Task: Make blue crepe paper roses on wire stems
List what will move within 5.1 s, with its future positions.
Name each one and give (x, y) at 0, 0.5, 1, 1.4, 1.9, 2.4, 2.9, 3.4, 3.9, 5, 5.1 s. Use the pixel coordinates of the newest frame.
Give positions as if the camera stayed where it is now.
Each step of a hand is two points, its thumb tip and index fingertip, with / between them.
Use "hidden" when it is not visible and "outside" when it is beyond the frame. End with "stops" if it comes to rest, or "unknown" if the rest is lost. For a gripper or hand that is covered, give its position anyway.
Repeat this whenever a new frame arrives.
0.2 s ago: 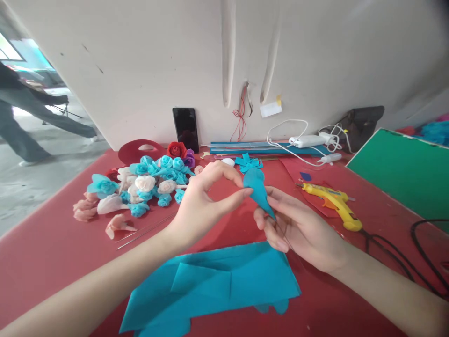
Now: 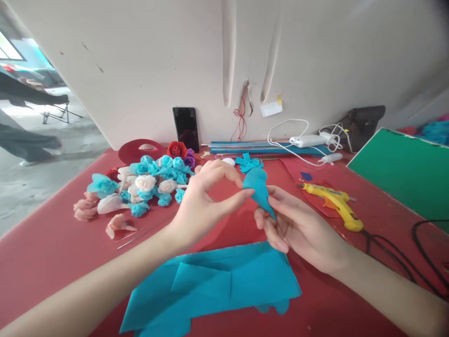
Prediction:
blue crepe paper rose on wire stem: (258, 188) (261, 189) (260, 192) (258, 195) (262, 189) (259, 196) (262, 199) (265, 205) (263, 218) (259, 228) (259, 229)
left hand: (249, 190)/(240, 192) (246, 188)/(241, 190) (242, 191)/(242, 194) (248, 188)/(245, 189) (238, 184)/(243, 180) (232, 168)/(246, 180) (249, 189)/(259, 186) (254, 191)/(261, 192) (259, 206)/(265, 204) (261, 214)/(265, 215) (261, 213)/(265, 215)
right hand: (266, 195)/(257, 198) (271, 199)/(262, 195) (266, 199)/(261, 201) (264, 201)/(256, 195) (270, 195)/(264, 192) (280, 204)/(275, 186) (289, 199)/(275, 194) (288, 204)/(277, 199) (284, 211)/(271, 203) (283, 216)/(272, 214) (282, 217)/(272, 216)

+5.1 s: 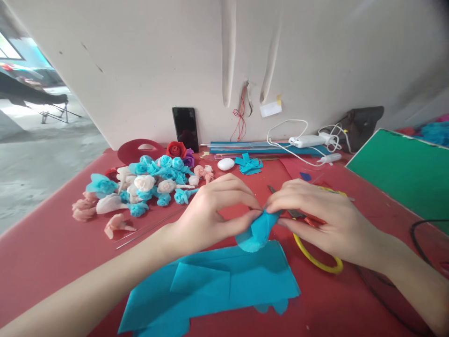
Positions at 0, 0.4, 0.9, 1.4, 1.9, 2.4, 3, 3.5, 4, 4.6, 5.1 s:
blue crepe paper rose on wire stem: (257, 229) (256, 234) (256, 240) (256, 238) (262, 231) (267, 220) (269, 207) (268, 199) stops
left hand: (260, 213)/(263, 215) (260, 213)/(263, 220) (264, 214)/(264, 222) (264, 213)/(265, 220) (261, 208)/(266, 212) (256, 199)/(266, 198) (252, 192)/(255, 203) (253, 189)/(256, 197) (250, 186)/(257, 180) (254, 189)/(259, 180) (252, 182)/(251, 174)
right hand: (280, 217)/(270, 216) (280, 220)/(273, 219) (280, 225)/(267, 219) (278, 225)/(265, 220) (286, 218)/(275, 215) (287, 211)/(280, 198) (289, 202)/(282, 188) (288, 195)/(283, 183) (286, 195)/(281, 185) (285, 196)/(280, 184) (287, 195)/(283, 182)

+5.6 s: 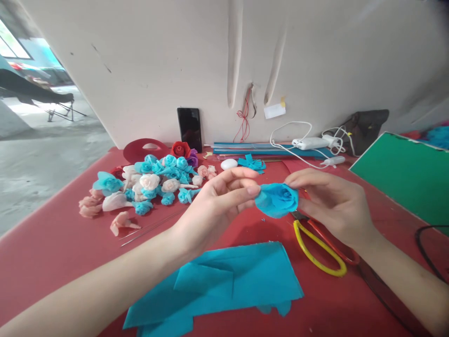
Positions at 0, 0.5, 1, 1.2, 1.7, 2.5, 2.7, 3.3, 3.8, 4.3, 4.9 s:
blue crepe paper rose on wire stem: (276, 199) (279, 193) (258, 205) (259, 206) (260, 202) (257, 208) (256, 210) (256, 208) (256, 199) stops
left hand: (257, 187)/(258, 176) (256, 215)/(279, 176) (260, 203)/(282, 171) (256, 201)/(282, 170) (261, 198)/(274, 176) (258, 199)/(278, 186) (259, 198)/(275, 194) (260, 200)/(264, 202) (255, 193)/(265, 182) (254, 194)/(262, 168) (248, 194)/(265, 172)
right hand: (295, 197)/(293, 186) (290, 202)/(288, 186) (270, 213)/(257, 211) (268, 211)/(256, 210) (269, 209)/(264, 205) (266, 213)/(260, 208) (263, 218)/(255, 211) (263, 219)/(258, 208) (265, 210)/(261, 207) (268, 206)/(260, 202) (268, 207)/(259, 205)

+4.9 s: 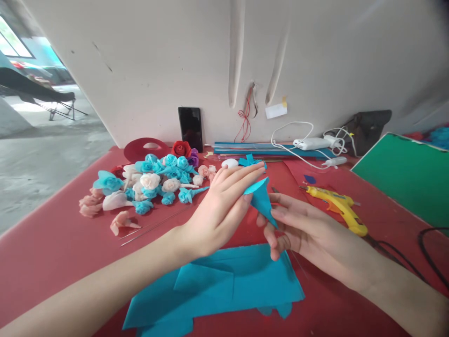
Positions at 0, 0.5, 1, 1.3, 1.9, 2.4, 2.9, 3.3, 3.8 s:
blue crepe paper rose on wire stem: (260, 198) (261, 198) (261, 198) (262, 193) (263, 192) (264, 189) (263, 192) (260, 194) (259, 198)
left hand: (250, 195)/(267, 172) (251, 192)/(269, 175) (249, 191)/(266, 180) (247, 187)/(255, 174) (245, 189)/(248, 196) (242, 191)/(244, 195) (242, 189)/(247, 188) (241, 189)/(245, 189) (250, 186)/(255, 173)
right hand: (270, 208)/(261, 206) (269, 209)/(261, 204) (269, 209)/(261, 203) (269, 206)/(259, 198) (270, 207)/(264, 198) (273, 203)/(270, 195) (270, 209)/(270, 197) (266, 212)/(262, 198) (267, 217)/(255, 201)

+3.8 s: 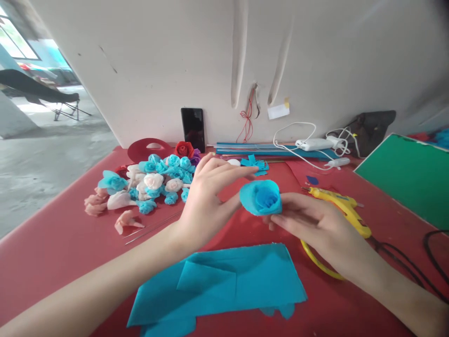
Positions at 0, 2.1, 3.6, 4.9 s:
blue crepe paper rose on wire stem: (262, 198) (223, 238) (222, 242) (277, 211)
blue crepe paper petal: hidden (173, 336) (146, 314) (263, 166)
left hand: (253, 187)/(258, 174) outside (151, 305)/(130, 290) (263, 179)/(270, 185)
right hand: (270, 217)/(258, 201) (235, 265)/(232, 274) (232, 269)/(232, 278) (287, 229)/(276, 216)

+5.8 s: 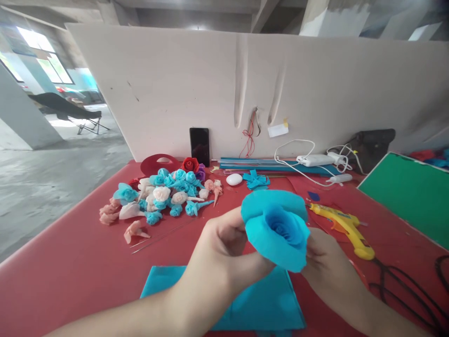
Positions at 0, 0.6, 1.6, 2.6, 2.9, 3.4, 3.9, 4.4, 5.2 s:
blue crepe paper rose on wire stem: (278, 238) (271, 225) (266, 218) (285, 218) (273, 231) (269, 235) (270, 224) (277, 260) (288, 270)
blue crepe paper petal: (275, 204) (269, 193) (275, 201) (291, 225) (280, 239) (275, 243) (275, 230) (289, 233) (296, 235)
left hand: (299, 259)/(308, 226) (284, 235)/(287, 234) (285, 235)/(284, 240) (259, 213)/(275, 217) (265, 246)/(272, 194) (266, 258)/(274, 181) (267, 243)/(259, 173) (271, 227)/(271, 196) (268, 233)/(261, 217)
right hand: (273, 248)/(251, 242) (270, 240)/(254, 251) (270, 242)/(269, 254) (302, 238)/(319, 259) (296, 251)/(306, 270) (294, 258)/(303, 277) (290, 251)/(293, 261) (292, 262)/(290, 254) (296, 274)/(302, 275)

